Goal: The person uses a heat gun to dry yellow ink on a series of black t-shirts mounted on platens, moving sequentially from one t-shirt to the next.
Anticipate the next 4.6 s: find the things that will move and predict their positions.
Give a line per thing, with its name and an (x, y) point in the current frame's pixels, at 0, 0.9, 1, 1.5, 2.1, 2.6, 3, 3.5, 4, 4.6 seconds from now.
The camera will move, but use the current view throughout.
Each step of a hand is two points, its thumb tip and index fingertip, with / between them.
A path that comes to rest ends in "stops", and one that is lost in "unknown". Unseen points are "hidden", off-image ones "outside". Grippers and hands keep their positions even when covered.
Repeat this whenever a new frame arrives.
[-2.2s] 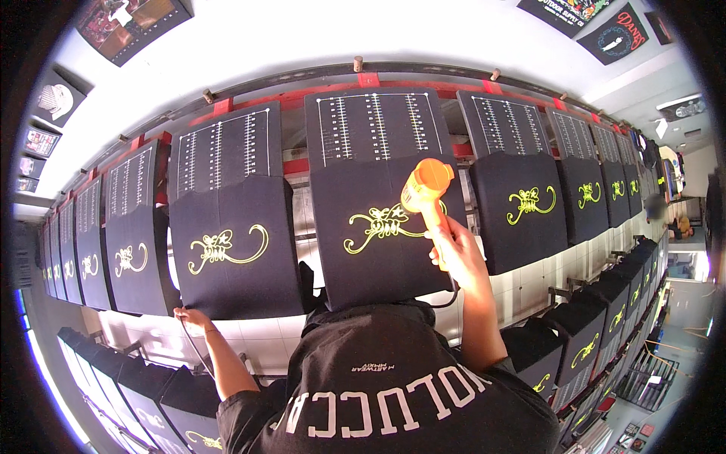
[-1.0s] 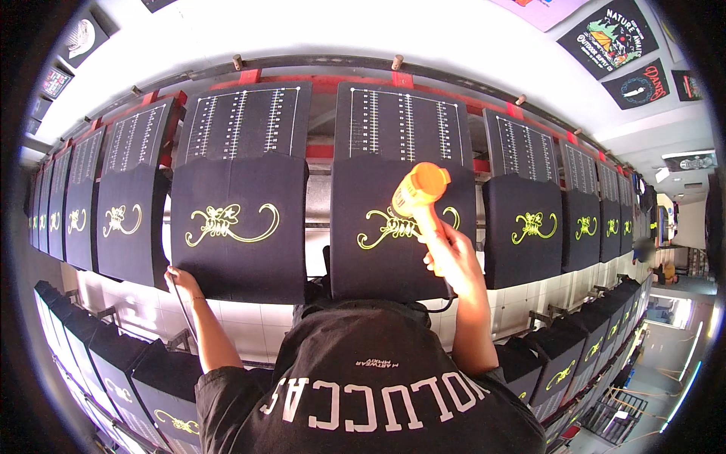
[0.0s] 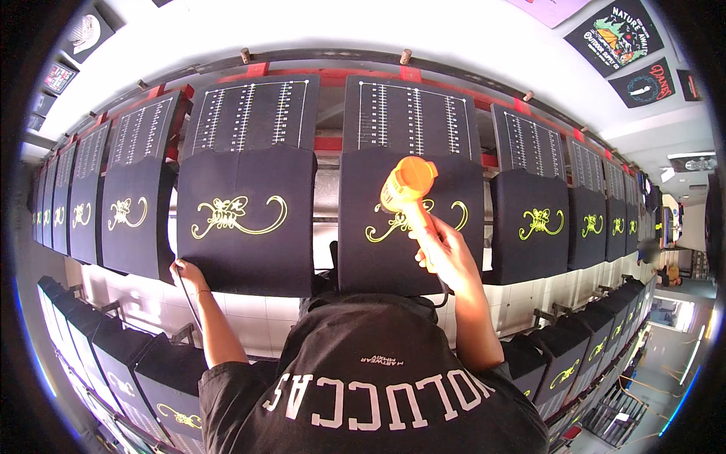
orange heat gun: (412, 197) (440, 208) (442, 210) (454, 221) (444, 210) (418, 217) (414, 227) (396, 237) (390, 226) (264, 196)
black power cord: (181, 281) (177, 299) (180, 297) (199, 301) (200, 300) (198, 299) (180, 289) (182, 289) (169, 297) (113, 289)
left hand: (176, 259)/(177, 262) (174, 281)/(166, 281) (180, 281)/(172, 283) (189, 274)/(182, 274) (191, 275)/(185, 275) (186, 280)/(182, 278) (173, 271)/(176, 268) (174, 267)/(178, 264) (158, 294)/(163, 290) (112, 282)/(110, 281)
right hand: (422, 227)/(414, 220) (445, 238)/(438, 230) (449, 242)/(442, 233) (461, 252)/(454, 242) (448, 241)/(443, 229) (427, 250)/(420, 242) (424, 260)/(418, 249) (405, 273)/(399, 263) (397, 259)/(393, 248) (265, 228)/(272, 226)

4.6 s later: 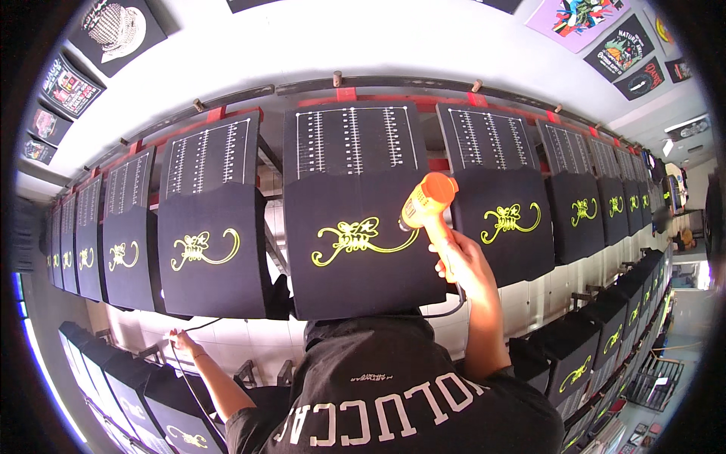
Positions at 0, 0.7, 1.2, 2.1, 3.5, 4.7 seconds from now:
orange heat gun: (431, 211) (419, 207) (431, 209) (423, 238) (385, 218) (339, 215)
black power cord: (176, 337) hidden hidden hidden hidden (173, 321)
right hand: (444, 238)/(436, 238) (428, 235)/(423, 232) (437, 237)/(432, 234) (432, 267)/(427, 260) (392, 247)/(391, 238) (353, 241)/(351, 237)

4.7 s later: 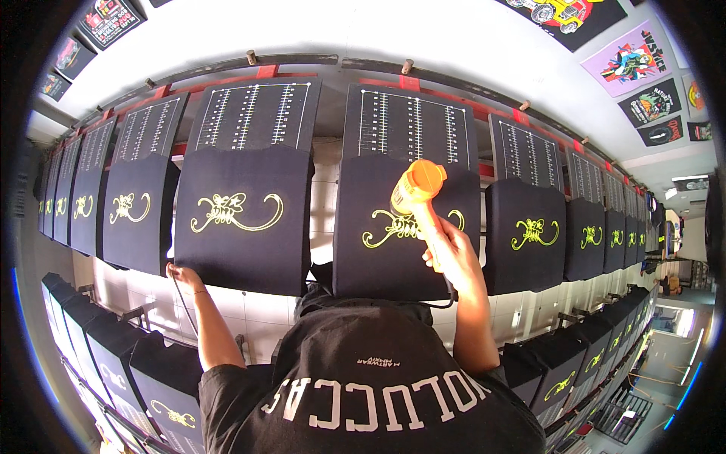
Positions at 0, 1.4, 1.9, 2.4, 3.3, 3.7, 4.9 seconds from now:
orange heat gun: (420, 200) (447, 218) (442, 225) (431, 217) (392, 235) (384, 226) (255, 176)
black power cord: (176, 284) (182, 279) (182, 278) (181, 278) (173, 344) (179, 409) (88, 299)
left hand: (168, 265)/(168, 261) (178, 256)/(172, 259) (178, 255)/(172, 259) (178, 255)/(171, 258) (159, 359)/(160, 351) (169, 416)/(166, 409) (77, 305)/(81, 299)
right hand: (433, 228)/(424, 223) (454, 246)/(446, 239) (450, 256)/(443, 247) (436, 250)/(431, 239) (410, 265)/(403, 253) (405, 254)/(396, 244) (250, 218)/(262, 226)

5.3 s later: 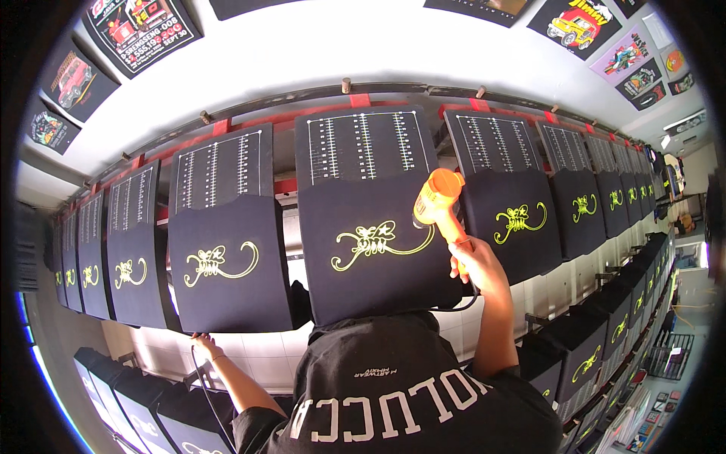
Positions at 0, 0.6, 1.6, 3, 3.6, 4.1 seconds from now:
orange heat gun: (440, 207) (448, 208) (447, 238) (399, 214) (373, 215) (389, 228)
black power cord: (193, 351) (210, 342) (213, 341) (214, 345) (179, 342) (184, 324)
left hand: (192, 337)/(196, 331) (200, 329)/(198, 325) (202, 327)/(198, 323) (202, 330)/(197, 328) (173, 330)/(173, 328) (178, 305)/(183, 306)
right hand: (450, 244)/(451, 251) (453, 246)/(453, 251) (456, 280)/(455, 283) (412, 255)/(415, 258) (385, 255)/(388, 258) (398, 267)/(399, 273)

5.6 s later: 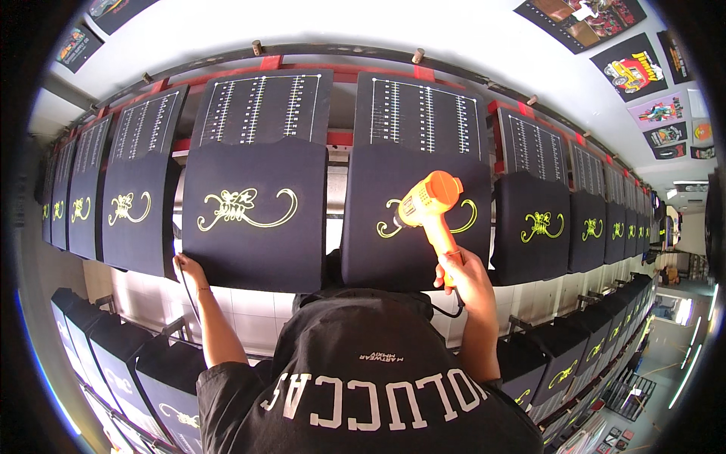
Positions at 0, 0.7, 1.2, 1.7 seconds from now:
orange heat gun: (432, 209) (413, 194) (462, 199) (455, 190)
right hand: (442, 256)/(438, 259) (424, 240)/(423, 243) (463, 238)/(460, 243) (457, 231)/(453, 235)

